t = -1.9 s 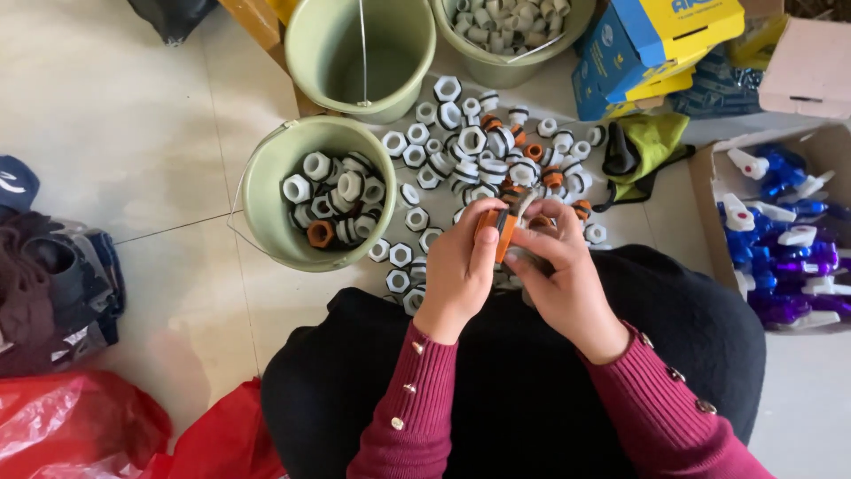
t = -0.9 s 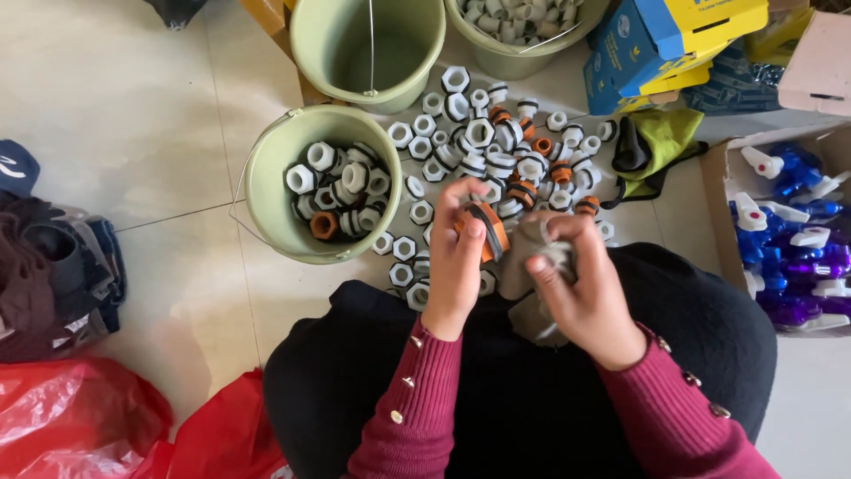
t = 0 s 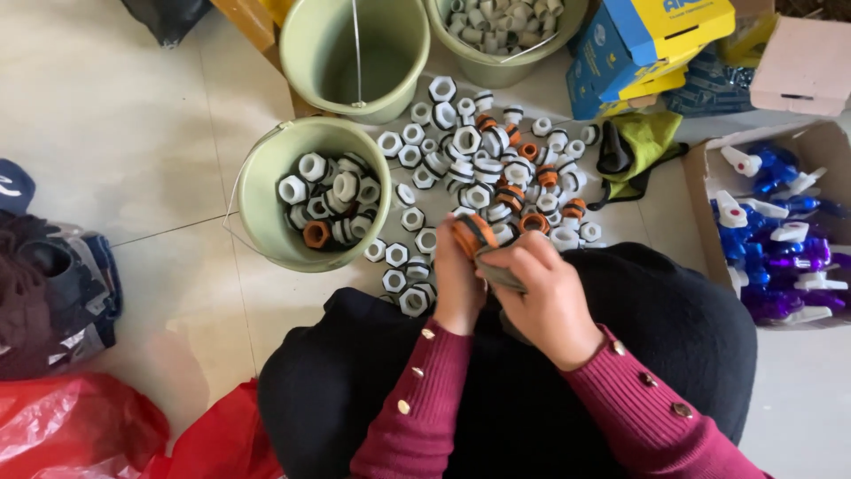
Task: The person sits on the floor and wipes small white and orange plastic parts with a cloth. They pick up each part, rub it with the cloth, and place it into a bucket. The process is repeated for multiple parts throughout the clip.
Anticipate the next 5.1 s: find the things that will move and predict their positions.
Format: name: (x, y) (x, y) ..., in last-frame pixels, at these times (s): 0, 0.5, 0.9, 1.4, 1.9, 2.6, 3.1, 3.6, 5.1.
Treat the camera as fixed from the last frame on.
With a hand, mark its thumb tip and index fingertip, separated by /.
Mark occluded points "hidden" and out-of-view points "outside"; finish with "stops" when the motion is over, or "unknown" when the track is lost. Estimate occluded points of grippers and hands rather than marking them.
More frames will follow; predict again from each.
orange plastic fitting with black gasket: (473, 237) (497, 247) (496, 250) (522, 271) (507, 257) (541, 301) (491, 247) (535, 285) (491, 231)
grey-beige wiping cloth: (503, 282) (518, 284) (548, 261) (546, 260) (537, 268) (574, 240) (543, 265) (561, 248) (555, 249)
left hand: (455, 216)/(473, 236) (481, 220)/(503, 249) (470, 218)/(495, 228) (518, 239)/(519, 268) (488, 222)/(493, 265) (544, 266)/(524, 277) (469, 212)/(473, 250) (531, 249)/(522, 265) (487, 213)/(482, 211)
right hand: (490, 271)/(485, 260) (499, 260)/(505, 249) (577, 236)/(574, 223) (538, 231)/(544, 223) (556, 230)/(547, 213) (573, 217)/(575, 207) (524, 260)/(532, 222) (545, 234)/(555, 207) (542, 242)/(543, 215)

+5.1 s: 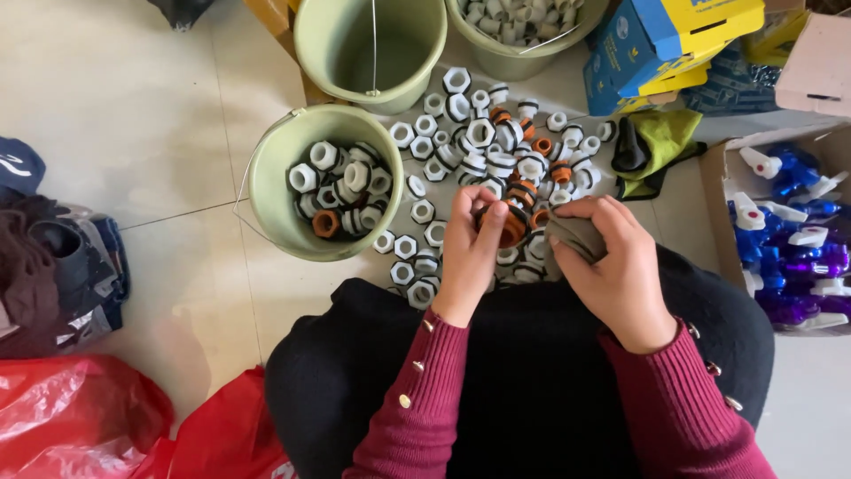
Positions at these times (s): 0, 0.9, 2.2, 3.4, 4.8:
orange plastic fitting with black gasket: (505, 224) (530, 269) hidden (497, 261) (506, 221)
grey-beige wiping cloth: (572, 243) (555, 253) (550, 251) (532, 269) (552, 246)
left hand: (503, 206)/(496, 204) (526, 237)/(525, 237) (520, 253)/(546, 225) (437, 240)/(478, 195) (495, 220)/(516, 207)
right hand: (559, 235)/(561, 208) (546, 254)/(532, 226) (538, 246)/(536, 229) (521, 250)/(532, 225) (532, 236)/(558, 222)

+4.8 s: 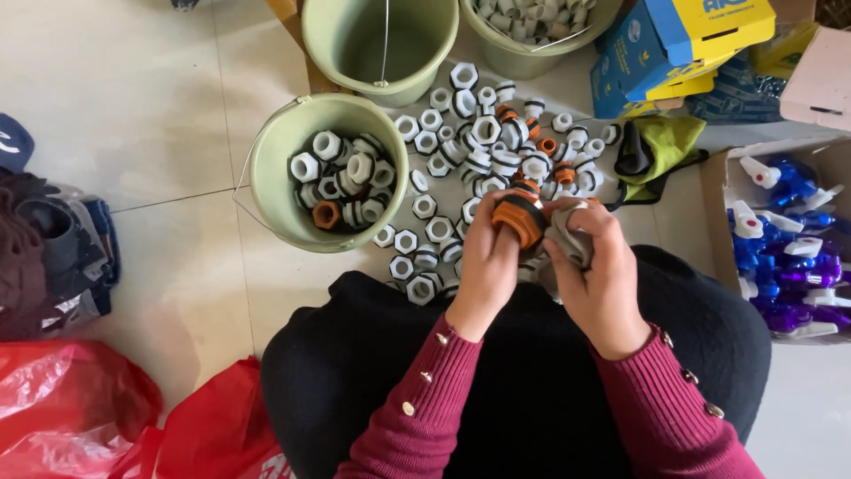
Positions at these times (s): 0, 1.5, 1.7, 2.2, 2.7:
orange plastic fitting with black gasket: (519, 220) (542, 243) (554, 260) (515, 229) (552, 278)
grey-beige wiping cloth: (564, 246) (581, 245) (586, 238) (568, 249) (562, 246)
left hand: (508, 218)/(530, 205) (535, 248)/(536, 231) (540, 265)/(548, 233) (503, 232)/(514, 217) (540, 261)/(532, 256)
right hand: (543, 235)/(572, 222) (570, 233)/(591, 219) (564, 228)/(589, 210) (547, 247)/(569, 222) (546, 246)/(551, 226)

